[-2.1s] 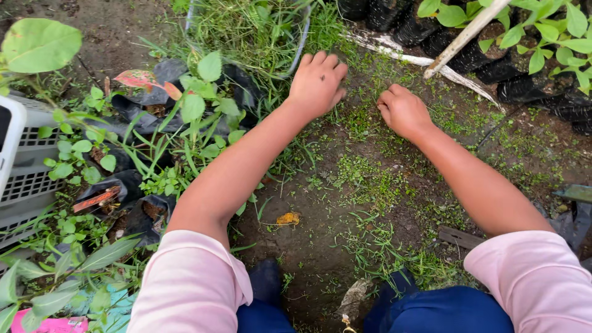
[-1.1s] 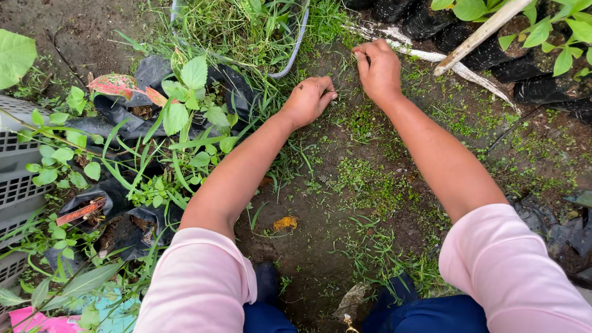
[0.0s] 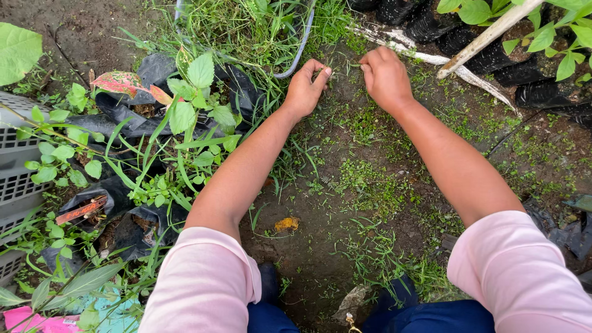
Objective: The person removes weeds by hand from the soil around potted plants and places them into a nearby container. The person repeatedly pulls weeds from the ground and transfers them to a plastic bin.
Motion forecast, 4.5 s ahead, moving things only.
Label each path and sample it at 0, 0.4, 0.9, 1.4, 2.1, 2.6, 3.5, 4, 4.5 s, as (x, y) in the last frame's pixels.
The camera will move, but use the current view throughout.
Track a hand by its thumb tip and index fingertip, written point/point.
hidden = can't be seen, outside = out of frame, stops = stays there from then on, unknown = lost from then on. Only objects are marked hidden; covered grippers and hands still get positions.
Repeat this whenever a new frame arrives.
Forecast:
left hand: (331, 70)/(326, 74) (325, 64)/(324, 69) (327, 64)/(324, 68) (328, 66)/(325, 71) (328, 68)/(325, 72) (329, 67)/(326, 71) (344, 79)/(337, 76) unknown
right hand: (361, 63)/(365, 57) (345, 65)/(349, 53) (375, 38)/(376, 41) (363, 73)/(363, 64) (369, 102)/(370, 93) (385, 83)/(390, 75) (392, 59)/(395, 60) (288, 18)/outside (366, 17)/(361, 8)

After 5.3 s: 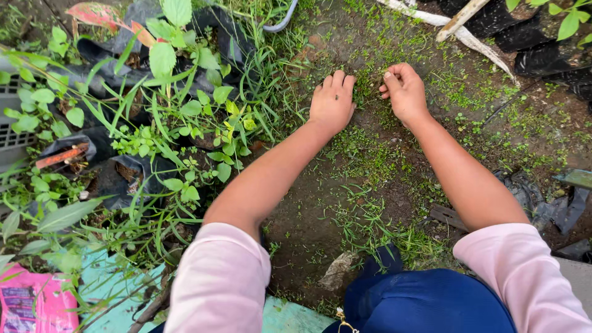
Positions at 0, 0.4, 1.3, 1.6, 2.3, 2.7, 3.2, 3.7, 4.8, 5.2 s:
tuft of tiny green weeds: hidden hidden (380, 86) (366, 96) (388, 87) (401, 82) (377, 107) (384, 124) hidden hidden
left hand: (351, 105)/(350, 84) (347, 104)/(343, 101) (348, 107)/(344, 104) (331, 88)/(328, 88) (342, 95)/(339, 95) (334, 86)/(329, 84) (343, 103)/(343, 97) (354, 117)/(350, 115) (400, 129)/(397, 125) (399, 127)/(395, 125)
right hand: (382, 75)/(382, 72) (367, 90)/(360, 83) (376, 90)/(379, 84) (368, 98)/(369, 92) (359, 119)/(360, 112) (397, 91)/(399, 87) (377, 115)/(382, 103) (386, 124)/(388, 121) (462, 155)/(468, 151) (456, 146)/(461, 144)

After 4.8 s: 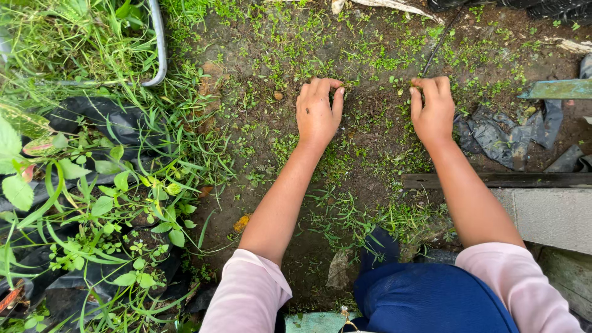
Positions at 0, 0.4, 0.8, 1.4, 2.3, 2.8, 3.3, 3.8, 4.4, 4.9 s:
left hand: (341, 90)/(336, 87) (339, 87)/(335, 86) (339, 86)/(334, 84) (339, 84)/(335, 82) (297, 82)/(292, 82) (279, 115)/(273, 111) (288, 154)/(283, 142) (284, 151)/(285, 142) (299, 153)/(295, 137) (296, 130)/(292, 122)
right hand: (418, 87)/(422, 81) (408, 81)/(412, 77) (426, 69)/(427, 70) (428, 91)/(429, 92) (344, 130)/(348, 125) (308, 142)/(311, 137) (325, 151)/(325, 141) (321, 141)/(325, 128) (328, 112)/(330, 108) (320, 143)/(320, 136)

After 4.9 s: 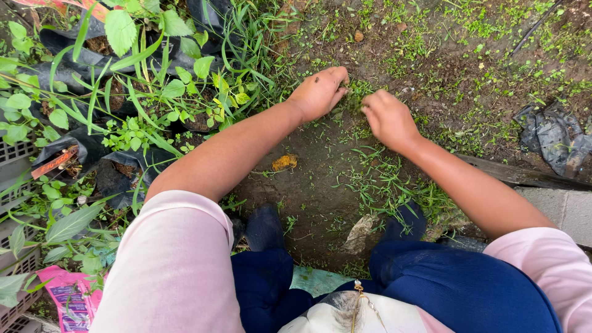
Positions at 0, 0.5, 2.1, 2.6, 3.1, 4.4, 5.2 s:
left hand: (343, 91)/(342, 82) (345, 104)/(346, 96) unknown
right hand: (364, 111)/(366, 103) (377, 89)/(383, 78) unknown

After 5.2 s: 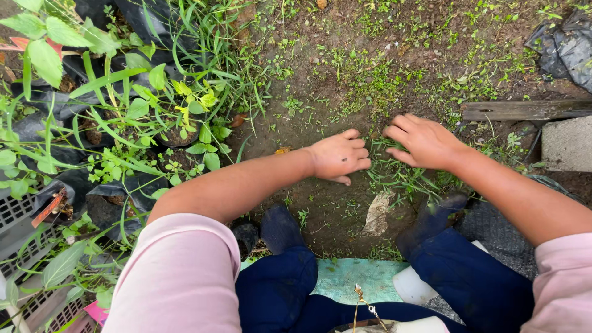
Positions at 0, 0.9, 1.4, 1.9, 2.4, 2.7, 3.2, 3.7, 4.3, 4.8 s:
clump of long grass: (227, 60) (227, 60) (227, 60) (227, 60) (212, 29) (218, 13) (235, 5) (247, 1) (214, 25) (242, 1)
left hand: (346, 185)/(358, 166) outside outside (239, 32)/(233, 1) (217, 17)/outside (222, 20)/outside (229, 28)/(227, 0) stops
right hand: (390, 152)/(390, 135) outside outside (248, 19)/(240, 11) (249, 27)/(237, 6) (247, 15)/(242, 4) (260, 27)/(257, 10) (267, 2)/outside (246, 45)/(242, 30) (257, 2)/(253, 1)

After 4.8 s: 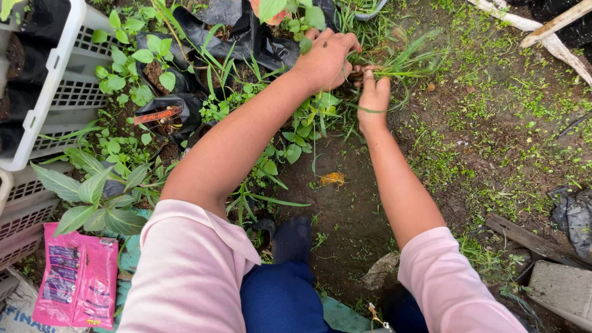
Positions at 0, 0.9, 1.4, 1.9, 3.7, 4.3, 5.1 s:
clump of long grass: (400, 63) (434, 79) (444, 67) (371, 40) hidden hidden hidden
yellow-green leafy weed: (319, 108) (319, 108) (319, 108) (319, 108) (319, 108) (326, 84) (323, 96)
left hand: (343, 68)/(356, 50) (358, 50)/(366, 35) (347, 54)/(359, 29) (345, 33)/(356, 4) outside (335, 50)/(322, 52) (340, 43)/(335, 42)
right hand: (374, 62)/(371, 60) (409, 76)/(405, 75) (416, 50)/(413, 51) (368, 47)/(373, 31) outside (336, 88)/(336, 78) (331, 101)/(338, 87)

